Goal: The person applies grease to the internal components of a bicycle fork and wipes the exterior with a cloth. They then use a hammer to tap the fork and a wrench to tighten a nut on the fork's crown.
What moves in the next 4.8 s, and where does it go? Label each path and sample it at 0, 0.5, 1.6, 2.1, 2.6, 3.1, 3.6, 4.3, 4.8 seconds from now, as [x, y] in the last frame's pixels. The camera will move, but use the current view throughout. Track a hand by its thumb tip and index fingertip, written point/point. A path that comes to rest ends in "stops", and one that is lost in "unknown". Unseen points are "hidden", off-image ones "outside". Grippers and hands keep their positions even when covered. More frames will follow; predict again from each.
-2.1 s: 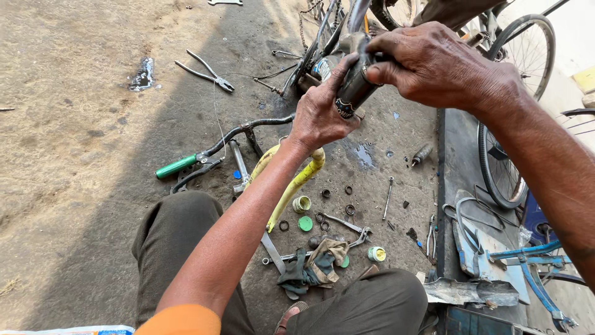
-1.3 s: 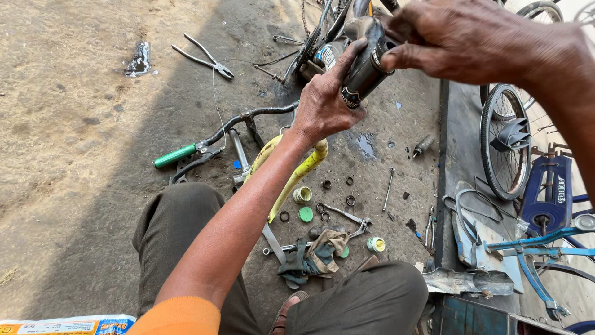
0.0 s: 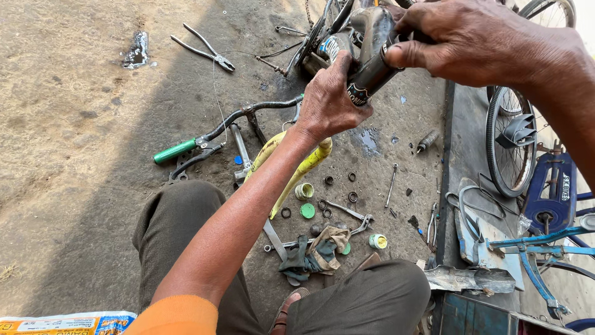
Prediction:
black bicycle frame: [363, 45] [365, 44] [363, 42] [373, 51] [382, 57] [380, 57] [383, 56] [382, 47] [355, 50]
yellow bicycle fork: [303, 162] [303, 162] [303, 162] [303, 162] [303, 162] [303, 162] [303, 162] [326, 150] [313, 159]
round threaded headset cup: [395, 47] [396, 49] [400, 49] [412, 56] [418, 63] [417, 60] [421, 61] [426, 38] [371, 33]
left hand: [366, 103]/[352, 64] [367, 102]/[358, 50] [364, 105]/[371, 33] [371, 109]/[379, 36] [380, 112]/[379, 44] [380, 114]/[383, 43] [372, 111]/[366, 77] [384, 96]/[380, 69] [350, 95]/[350, 69]
right hand: [391, 59]/[407, 40] [400, 66]/[391, 36] [398, 59]/[405, 43] [404, 81]/[403, 40] [410, 70]/[417, 56] [418, 79]/[423, 52] [460, 51]/[421, 35] [496, 66]/[437, 22] [469, 37]/outside

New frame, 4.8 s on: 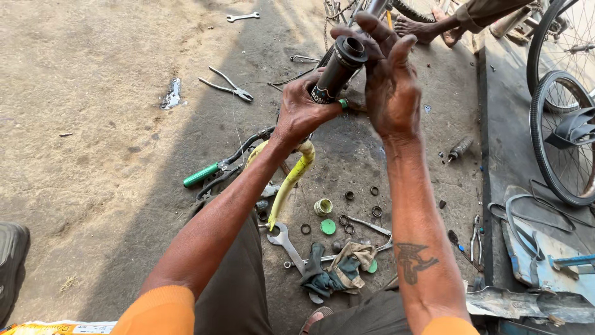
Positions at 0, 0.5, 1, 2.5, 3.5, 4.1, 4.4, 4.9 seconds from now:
black bicycle frame: [339, 67] [343, 67] [372, 78] [384, 81] [388, 84] [381, 82] stops
yellow bicycle fork: [296, 167] [290, 169] [303, 188] [327, 188] [310, 168] stops
round threaded headset cup: [351, 49] [368, 49] [410, 60] [411, 86] [419, 86] [410, 80] stops
left hand: [339, 108]/[339, 85] [349, 106]/[346, 78] [376, 110]/[371, 82] [391, 132]/[380, 106] [397, 136]/[386, 113] [388, 129]/[378, 106] stops
right hand: [415, 38]/[361, 12] [320, 151]/[349, 116] [305, 169]/[308, 174] [391, 154]/[396, 133] [404, 95]/[430, 86] [402, 95]/[432, 80] [417, 103]/[403, 72] [429, 105]/[404, 71]

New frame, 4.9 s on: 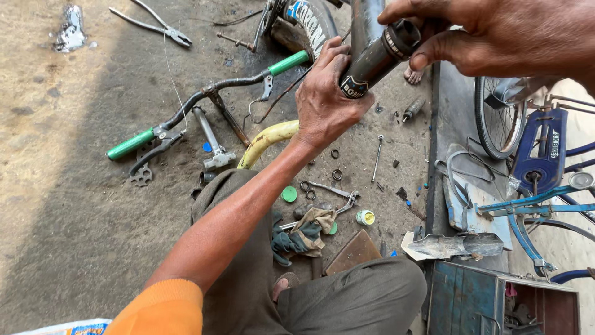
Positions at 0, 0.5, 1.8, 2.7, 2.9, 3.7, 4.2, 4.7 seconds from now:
left hand: [366, 94]/[355, 67] [364, 89]/[354, 63] [365, 91]/[354, 64] [364, 96]/[355, 66] [364, 93]/[352, 65] [363, 92]/[350, 60] stops
right hand: [416, 68]/[391, 22] [405, 61]/[426, 32] [405, 74]/[388, 26] [394, 55]/[413, 42] [400, 70]/[398, 33] [395, 45]/[395, 28] [403, 37]/[416, 29] [401, 47]/[411, 38]

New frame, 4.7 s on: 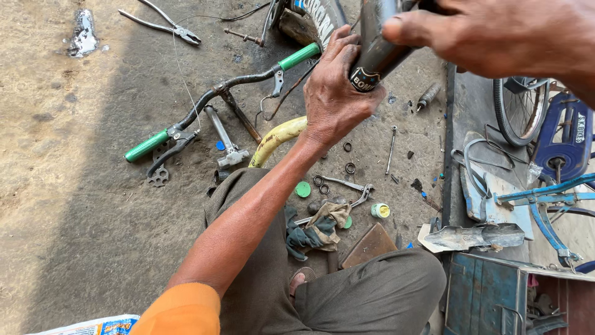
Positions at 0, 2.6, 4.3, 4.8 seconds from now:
black bicycle frame: [369, 37] [363, 55] [371, 41] [371, 42]
yellow bicycle fork: [281, 134] [281, 134] [281, 134] [307, 160]
left hand: [376, 85]/[364, 49] [379, 70]/[354, 31] [389, 79]/outside [385, 69]/outside

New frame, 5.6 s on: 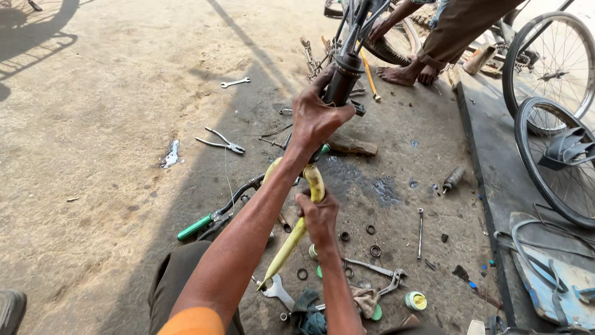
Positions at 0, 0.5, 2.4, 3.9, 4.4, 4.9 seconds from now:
black bicycle frame: [342, 79] [330, 80] [306, 174] [339, 132] [332, 131] [328, 133]
round threaded headset cup: [349, 63] hidden hidden [355, 113] [341, 116] [335, 116]
steel tongue-and-groove pliers: [386, 275] [386, 275] [388, 276] [405, 178] [349, 151] [338, 162]
left hand: [349, 106]/[333, 65] [342, 92]/[331, 66] [330, 141]/[310, 108] [346, 155]/[329, 101] [342, 163]/[324, 105] [339, 146]/[330, 95]
right hand: [300, 195]/[302, 193] [308, 192]/[311, 188] [381, 273]/[392, 280] [408, 183]/[402, 180] [335, 162]/[328, 164] [323, 167]/[320, 173]

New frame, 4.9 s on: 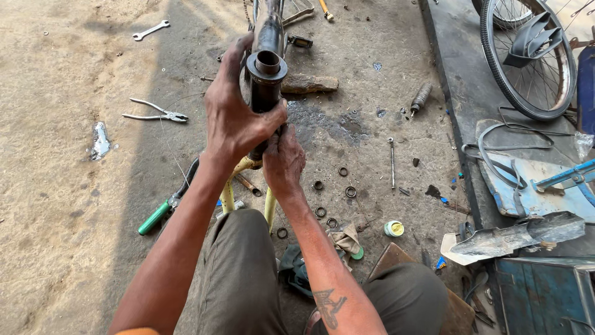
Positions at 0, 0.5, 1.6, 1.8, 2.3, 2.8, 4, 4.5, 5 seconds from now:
black bicycle frame: [264, 91] [257, 101] [253, 86] [257, 68] [246, 43] [235, 38] [263, 37] [269, 100] [276, 97]
yellow bicycle fork: [256, 186] [247, 175] [260, 144] [277, 125] [271, 86] [259, 79] [266, 134] [267, 157] [270, 183]
round threaded headset cup: [267, 66] [267, 66] [209, 72] [213, 79] hidden hidden [237, 78] [271, 74] [283, 68]
steel tongue-and-groove pliers: [283, 126] [313, 110] [386, 167] [391, 166] stops
rough wooden block: [305, 84] [305, 84] [305, 84] [305, 84] [296, 61] [293, 82] [287, 63] hidden hidden
left hand: [281, 104]/[251, 38] [263, 76]/[270, 35] [252, 80]/[227, 36] [254, 91]/[231, 48] [251, 85]/[230, 42] [244, 90]/[223, 46] [265, 89]/[241, 39] [293, 92]/[259, 49] [300, 82]/[259, 43]
right hand: [274, 127]/[274, 133] [327, 122]/[319, 126] [371, 153]/[377, 148] [328, 117]/[328, 104] [296, 104]/[296, 72] [290, 130]/[314, 108] [317, 137]/[330, 130] [360, 166]/[367, 159] [292, 179]/[295, 166]

